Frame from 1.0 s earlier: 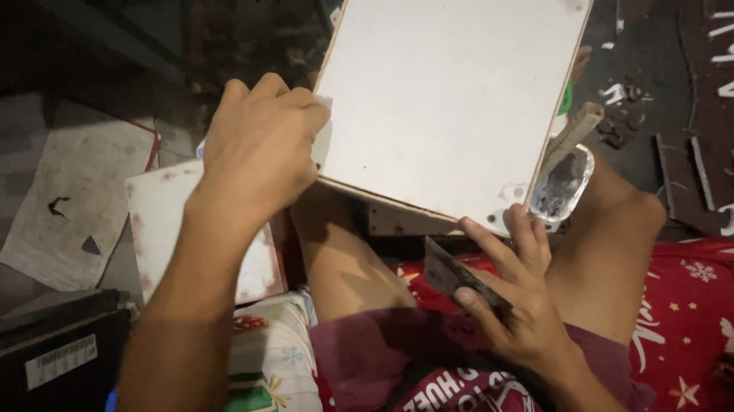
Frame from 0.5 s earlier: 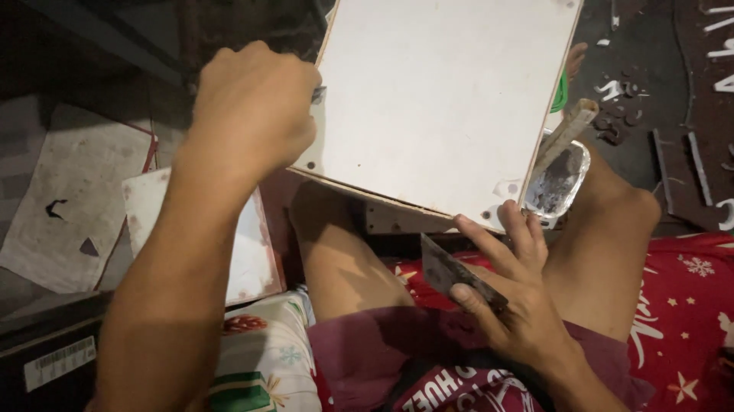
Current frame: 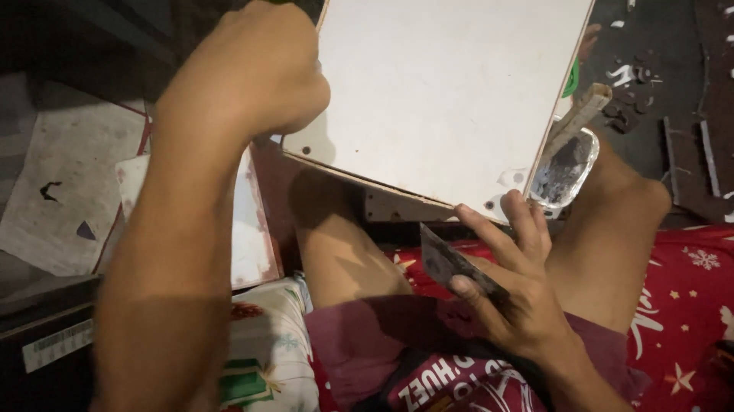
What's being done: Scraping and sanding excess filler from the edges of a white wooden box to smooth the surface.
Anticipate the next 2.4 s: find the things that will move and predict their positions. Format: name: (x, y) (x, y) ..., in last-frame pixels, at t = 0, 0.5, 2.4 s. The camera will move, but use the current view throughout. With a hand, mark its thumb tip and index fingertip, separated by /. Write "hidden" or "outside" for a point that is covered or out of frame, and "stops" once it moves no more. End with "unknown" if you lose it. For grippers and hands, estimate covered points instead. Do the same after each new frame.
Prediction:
small metal scraper: (270, 138) (268, 136) (453, 302)
wide filler-stained metal scraper: (456, 267) (455, 270) (575, 318)
left hand: (276, 91)/(283, 77) (255, 92)/(268, 75) (428, 343)/(465, 323)
right hand: (451, 280)/(441, 262) (452, 282)/(441, 263) (637, 323)/(602, 303)

